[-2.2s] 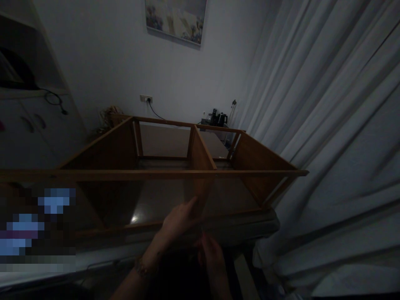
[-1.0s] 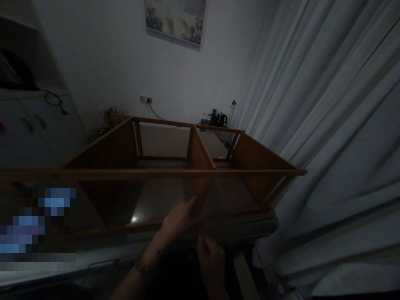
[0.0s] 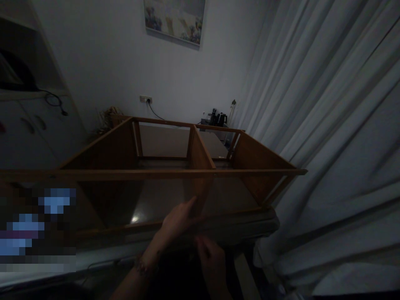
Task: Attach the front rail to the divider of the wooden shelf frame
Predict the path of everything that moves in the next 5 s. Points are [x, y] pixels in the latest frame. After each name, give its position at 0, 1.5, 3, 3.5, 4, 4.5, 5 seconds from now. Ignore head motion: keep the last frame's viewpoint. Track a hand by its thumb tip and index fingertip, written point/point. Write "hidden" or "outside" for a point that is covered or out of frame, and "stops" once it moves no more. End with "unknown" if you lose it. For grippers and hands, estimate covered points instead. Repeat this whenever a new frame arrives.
left hand: [203, 217]/[198, 200] [203, 217]/[198, 199] [186, 221]/[186, 226] [181, 215]/[182, 219] [183, 216]/[184, 220] [189, 212]/[190, 218] [192, 212]/[193, 220]
right hand: [199, 240]/[193, 241] [205, 236]/[200, 238] [206, 228]/[206, 229] [203, 223]/[202, 221] [203, 223]/[202, 222] stops

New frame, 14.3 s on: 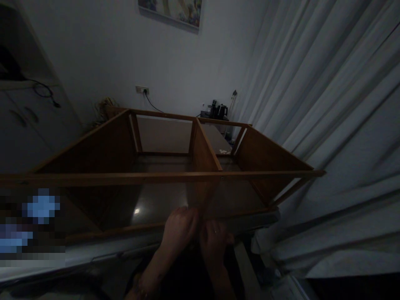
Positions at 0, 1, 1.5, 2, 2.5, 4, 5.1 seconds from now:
left hand: [197, 214]/[196, 221] [199, 216]/[196, 217] [200, 217]/[198, 213] [193, 219]/[197, 208] [211, 246]/[211, 219] [225, 170]/[213, 172] [225, 165]/[215, 173]
right hand: [205, 225]/[203, 226] [227, 193]/[223, 196] [221, 192]/[221, 198] [230, 212]/[224, 215] [224, 229]/[217, 232] [252, 194]/[243, 197] [241, 189]/[237, 193]

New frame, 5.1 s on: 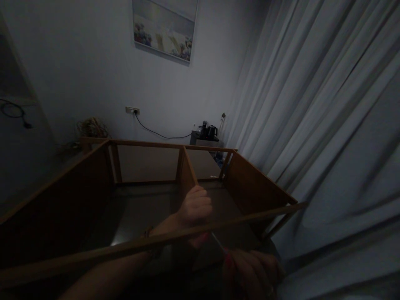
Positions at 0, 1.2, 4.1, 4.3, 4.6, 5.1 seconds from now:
left hand: [212, 214]/[202, 218] [216, 217]/[205, 218] [212, 214]/[206, 221] [212, 215]/[205, 220] [212, 218]/[203, 221] [212, 234]/[201, 222]
right hand: [231, 252]/[227, 256] [225, 253]/[224, 269] unknown

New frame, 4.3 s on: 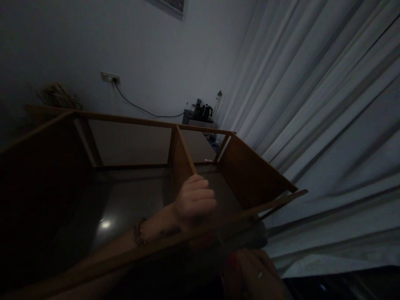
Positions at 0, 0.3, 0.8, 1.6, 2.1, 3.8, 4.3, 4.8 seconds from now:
thin metal hex key: [222, 242] [221, 240] [221, 243] [221, 250] [222, 244] [222, 244] [220, 247] [223, 245]
left hand: [216, 212]/[205, 213] [218, 218]/[203, 216] [217, 235]/[200, 216] unknown
right hand: [230, 256]/[224, 272] [234, 252]/[223, 256] [247, 298]/[214, 268] outside/[216, 274] [246, 273]/[227, 261] [247, 288]/[222, 280] [215, 297]/[214, 277] [242, 259]/[238, 250]

